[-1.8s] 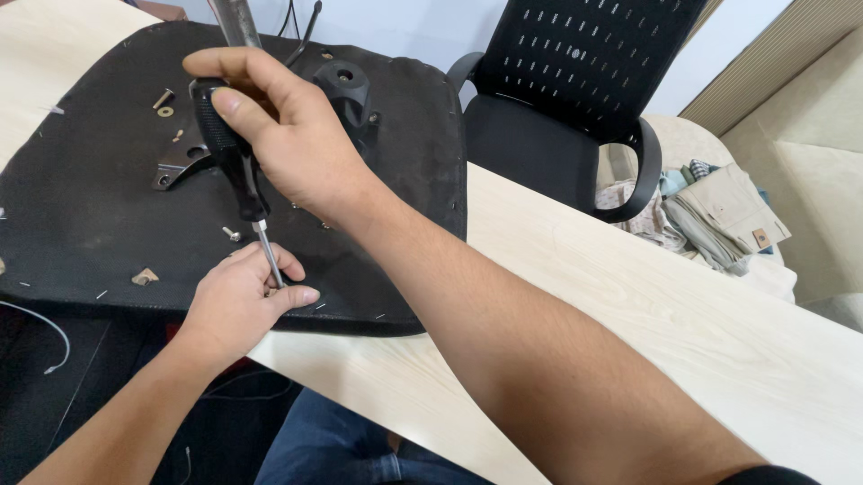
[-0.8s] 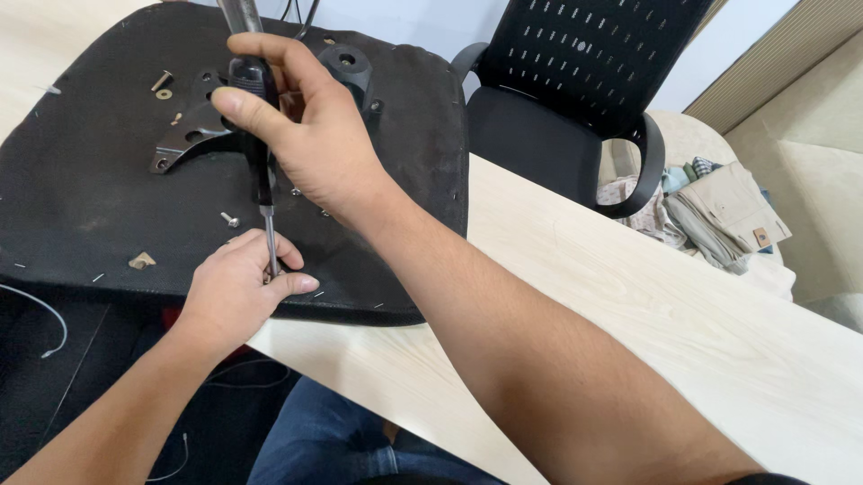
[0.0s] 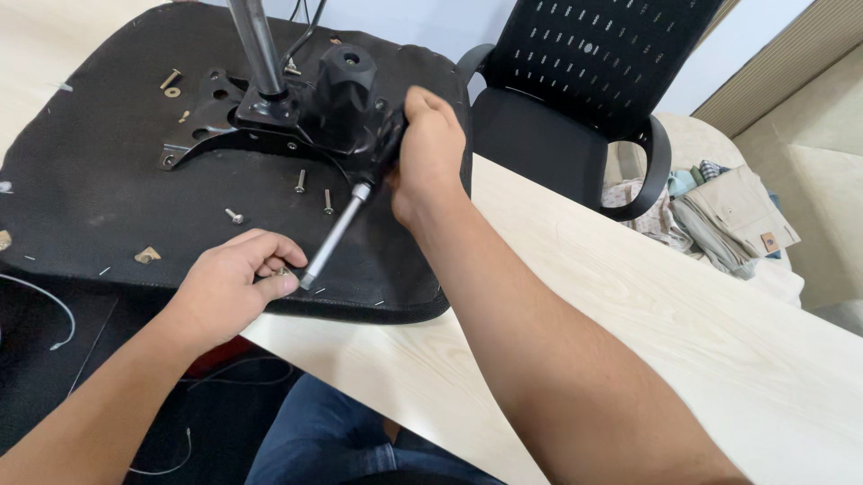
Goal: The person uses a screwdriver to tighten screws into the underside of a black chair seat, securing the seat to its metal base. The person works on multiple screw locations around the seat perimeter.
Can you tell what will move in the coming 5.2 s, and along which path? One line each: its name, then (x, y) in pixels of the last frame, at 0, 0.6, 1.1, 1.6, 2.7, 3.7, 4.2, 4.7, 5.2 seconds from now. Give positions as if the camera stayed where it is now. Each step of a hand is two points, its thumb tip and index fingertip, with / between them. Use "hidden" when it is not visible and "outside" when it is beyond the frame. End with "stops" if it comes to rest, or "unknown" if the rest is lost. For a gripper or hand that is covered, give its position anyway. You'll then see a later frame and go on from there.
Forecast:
black-handled screwdriver: (364, 186) (383, 310) (365, 294) (313, 263) (307, 268) (302, 260) (305, 263) (316, 265) (406, 282)
silver screw: (285, 273) (284, 274) (283, 274) hidden (263, 283) (258, 283) (256, 284) (251, 278) (295, 191)
left hand: (298, 285)/(302, 263) (312, 288)/(271, 279) (295, 285)/(285, 269) (302, 262)/(279, 269) (287, 265)/(278, 280) (282, 237)/(281, 251) (279, 234)/(274, 246) (280, 235)/(275, 244) (278, 246)/(274, 243)
right hand: (400, 94)/(390, 93) (310, 277)/(301, 265) (304, 287)/(298, 268) (278, 296)/(298, 271) (286, 286)/(293, 265) (284, 284)/(299, 267) (287, 284)/(297, 270) (282, 280)/(298, 266) (357, 209)/(369, 202)

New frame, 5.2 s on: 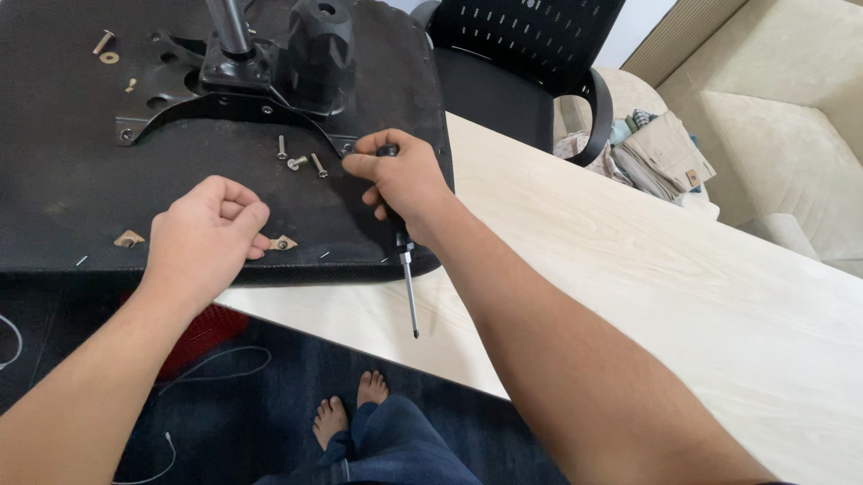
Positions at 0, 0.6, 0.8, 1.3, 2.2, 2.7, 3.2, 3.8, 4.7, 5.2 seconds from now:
black-handled screwdriver: (401, 237) (421, 260) (421, 263) (413, 283) (416, 283) (404, 272) (336, 186) (342, 196) (349, 205) (349, 209)
silver screw: (318, 164) (318, 164) (318, 164) (318, 164) (318, 164) (329, 166) (313, 182) hidden hidden hidden
left hand: (260, 209)/(252, 207) (203, 231)/(132, 196) (200, 231)/(136, 192) (181, 226)/(130, 189) (316, 184)/(293, 155) (308, 205)/(314, 176) (295, 219)/(304, 191) (312, 217)/(295, 205) (188, 231)/(22, 236) (130, 237)/outside
right hand: (345, 164)/(354, 157) (358, 190)/(370, 185) (354, 197)/(368, 189) (340, 218)/(352, 205) (343, 219)/(350, 206) (335, 201)/(338, 177) (325, 201)/(326, 179) (333, 205)/(334, 195) (340, 212)/(339, 207) (336, 217)/(336, 213)

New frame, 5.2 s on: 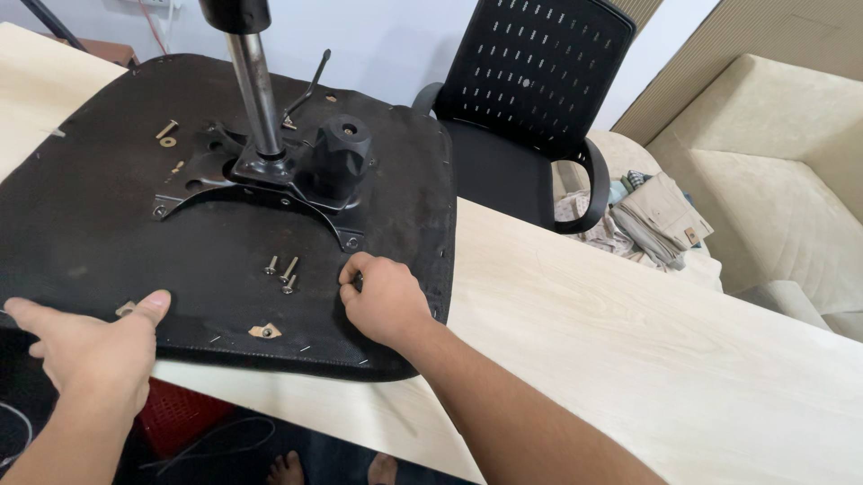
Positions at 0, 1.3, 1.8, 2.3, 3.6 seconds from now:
black-handled screwdriver: (359, 282) (481, 318) (480, 340) (472, 378) (483, 314)
black chair seat with metal base: (243, 209) (242, 210) (248, 205) (259, 208) (263, 227)
left hand: (156, 310)/outside (257, 283)/(176, 254) (254, 285)/(181, 250) (222, 285)/(165, 237) (180, 311)/(102, 294)
right hand: (346, 290)/(347, 285) (430, 241)/(454, 245) (426, 264)/(436, 291) (412, 290)/(426, 317) (441, 238)/(452, 261)

